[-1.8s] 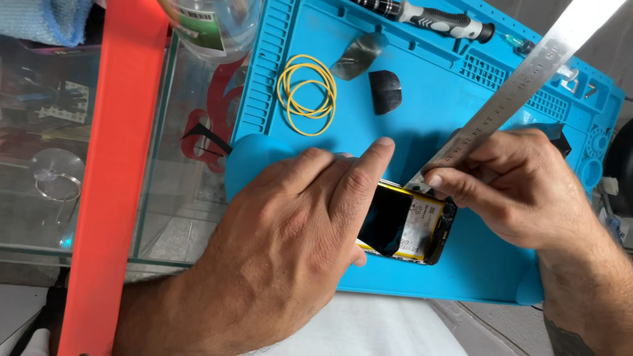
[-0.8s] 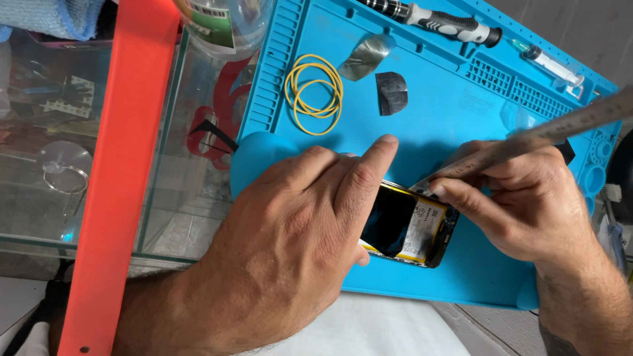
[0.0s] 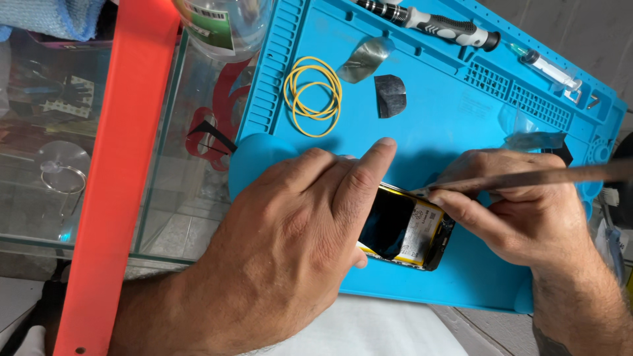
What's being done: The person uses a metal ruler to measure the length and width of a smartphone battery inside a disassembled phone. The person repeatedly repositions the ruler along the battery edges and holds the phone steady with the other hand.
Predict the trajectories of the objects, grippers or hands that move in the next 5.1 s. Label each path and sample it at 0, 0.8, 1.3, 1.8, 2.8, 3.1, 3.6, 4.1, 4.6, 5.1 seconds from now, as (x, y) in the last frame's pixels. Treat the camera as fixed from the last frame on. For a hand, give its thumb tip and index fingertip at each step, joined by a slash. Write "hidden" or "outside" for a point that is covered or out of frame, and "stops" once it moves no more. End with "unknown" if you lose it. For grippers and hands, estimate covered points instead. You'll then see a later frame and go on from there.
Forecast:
steel ruler: (539, 178) (531, 112) (522, 109) (537, 110) (528, 114) (501, 96) (468, 92) (494, 95) (489, 100) (496, 99)
left hand: (360, 252)/(391, 142) (364, 253)/(395, 142) (367, 264)/(394, 141) (365, 254)/(395, 143) (367, 256)/(398, 145) (369, 254)/(399, 144) (363, 246)/(398, 145) (371, 264)/(398, 142) (362, 253)/(401, 147) (367, 262)/(398, 145)
right hand: (440, 200)/(430, 195) (432, 189)/(426, 185) (429, 187)/(420, 184) (437, 190)/(427, 190) (432, 189)/(427, 192) (428, 187)/(419, 185) (423, 188)/(409, 184) (429, 191)/(415, 192) (441, 171)/(430, 173) (435, 184)/(422, 181)

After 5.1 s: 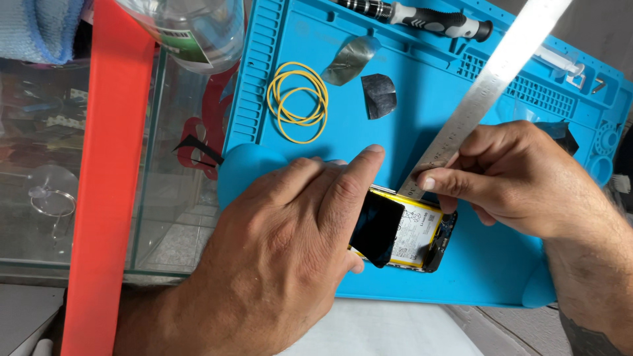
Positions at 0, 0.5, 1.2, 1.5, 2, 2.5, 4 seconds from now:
steel ruler: (485, 91) (476, 93) (503, 103) (515, 108) (518, 114) (514, 114) (504, 109)
left hand: (358, 266)/(377, 149) (356, 267)/(377, 150) (356, 274)/(382, 154) (354, 274)/(382, 159) (353, 273)/(381, 162) (350, 272)/(380, 167) (347, 273)/(374, 183)
right hand: (427, 182)/(415, 179) (419, 186)/(424, 202) (417, 203)/(408, 182) (428, 193)/(411, 182) (424, 194)/(412, 182) (421, 194)/(415, 182) (418, 197)/(411, 189)

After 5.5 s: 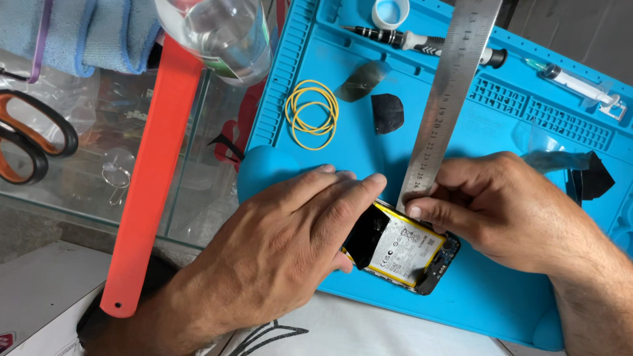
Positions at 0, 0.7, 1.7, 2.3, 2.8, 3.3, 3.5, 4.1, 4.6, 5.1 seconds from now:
steel ruler: (447, 99) (459, 108) (507, 115) (526, 140) (517, 152) (499, 125) (504, 127) (517, 145) (516, 146) (511, 154)
left hand: (345, 271)/(377, 181) (353, 265)/(378, 183) (352, 255)/(377, 181) (350, 242)/(379, 182) (351, 243)/(379, 182) (352, 264)/(378, 187) (352, 266)/(378, 191) (352, 256)/(378, 184) stops
right hand: (412, 210)/(395, 203) (424, 208)/(410, 209) (420, 220)/(409, 215) (418, 224)/(411, 220) (418, 225)/(411, 222) (422, 227)/(415, 205) (420, 219)/(414, 209) (414, 232)/(414, 214) (421, 233)/(420, 216) (424, 220)/(416, 219)

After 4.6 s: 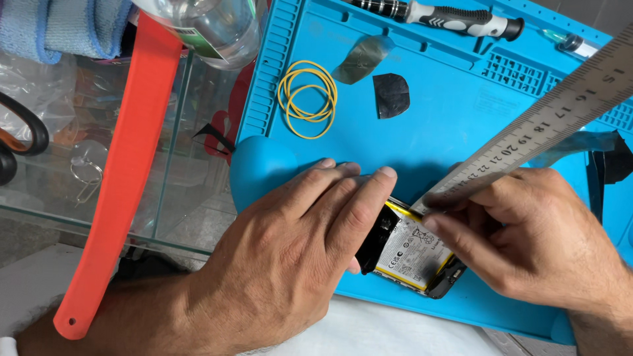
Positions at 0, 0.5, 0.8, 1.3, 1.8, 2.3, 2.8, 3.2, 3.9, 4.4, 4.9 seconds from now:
steel ruler: (539, 125) (537, 133) (535, 130) (532, 132) (483, 108) (484, 107) (480, 105) (495, 106) (521, 110) (561, 156) (565, 204)
opened smartphone with exposed battery: (390, 240) (391, 242) (391, 243) (390, 245) (391, 239) (388, 237) (386, 242) (385, 241) (390, 242) (395, 251) (392, 254)
left hand: (360, 255)/(388, 176) (364, 255)/(391, 178) (361, 257)/(391, 179) (362, 255)/(391, 180) (358, 270)/(389, 182) (345, 272)/(388, 176) (342, 270)/(385, 175) (341, 273)/(387, 179) (340, 269)/(390, 177) (349, 259)/(399, 192) (351, 247)/(397, 198)
right hand: (433, 225)/(432, 207) (438, 210)/(428, 209) (437, 213)/(429, 211) (437, 215)/(429, 213) (428, 207)/(419, 199) (431, 202)/(421, 196) (438, 186)/(447, 200) (440, 186)/(438, 191) (443, 206)/(429, 200) (458, 241)/(444, 226) (459, 254)/(441, 232)

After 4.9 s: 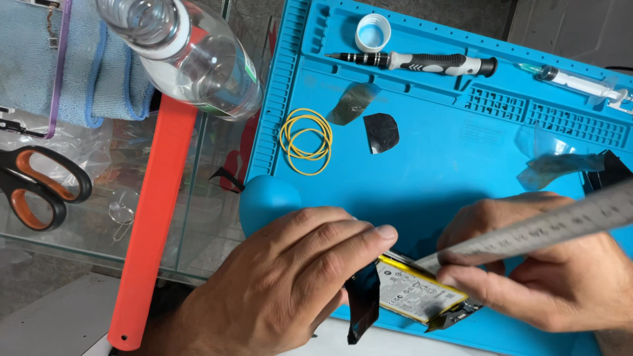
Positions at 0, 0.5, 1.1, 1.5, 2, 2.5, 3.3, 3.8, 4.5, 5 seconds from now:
steel ruler: (544, 229) (500, 125) (462, 146) (429, 140) (427, 134) (454, 137) (436, 134) (431, 141) (449, 145) (447, 141)
opened smartphone with exposed battery: (386, 282) (385, 266) (392, 276) (393, 277) (394, 276) (401, 281) (396, 279) (398, 283) stops
left hand: (350, 275)/(384, 231) (349, 299)/(385, 215) (361, 309)/(403, 225) (362, 310)/(409, 222) (363, 303)/(406, 223) (365, 299)/(407, 226) (366, 305)/(402, 227) (367, 308)/(402, 229) (371, 311)/(406, 231) (370, 317)/(406, 233)
right hand: (450, 280)/(434, 258) (436, 224)/(421, 209) (425, 214)/(414, 209) (419, 212)/(415, 214) (420, 217)/(418, 222) (424, 224)/(420, 226) (419, 221)/(423, 225) (418, 222)/(417, 224) (425, 231)/(417, 230) (422, 237)/(428, 239)

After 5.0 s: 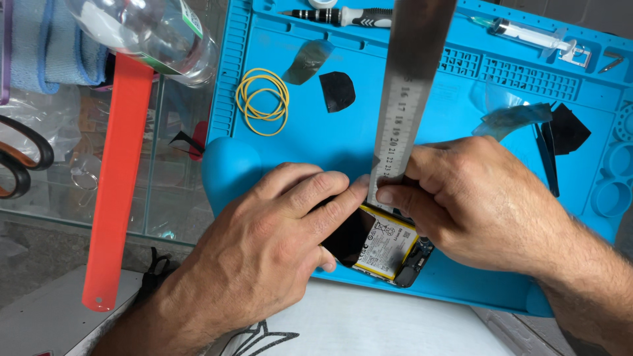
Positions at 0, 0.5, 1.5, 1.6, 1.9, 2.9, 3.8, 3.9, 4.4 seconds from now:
steel ruler: (405, 97) (416, 98) (413, 100) (413, 99) (411, 101) (407, 101) (465, 72) (496, 76) outside
opened smartphone with exposed battery: (360, 237) (362, 238) (363, 239) (362, 238) (360, 239) (360, 238) (347, 250) (350, 266) (379, 253)
left hand: (336, 271)/(364, 185) (336, 272)/(368, 186) (335, 270)/(369, 187) (336, 269)/(368, 186) (335, 269)/(366, 187) (334, 266)/(365, 189) (320, 223)/(370, 193) (311, 220)/(373, 215) (317, 207)/(431, 221)
right hand: (384, 192)/(391, 196) (387, 195)/(399, 194) (387, 195)/(396, 199) (388, 195)/(394, 198) (386, 196)/(396, 198) (382, 196)/(390, 198) (383, 219)/(392, 208) (387, 233)/(415, 240) (456, 238)/(444, 241)

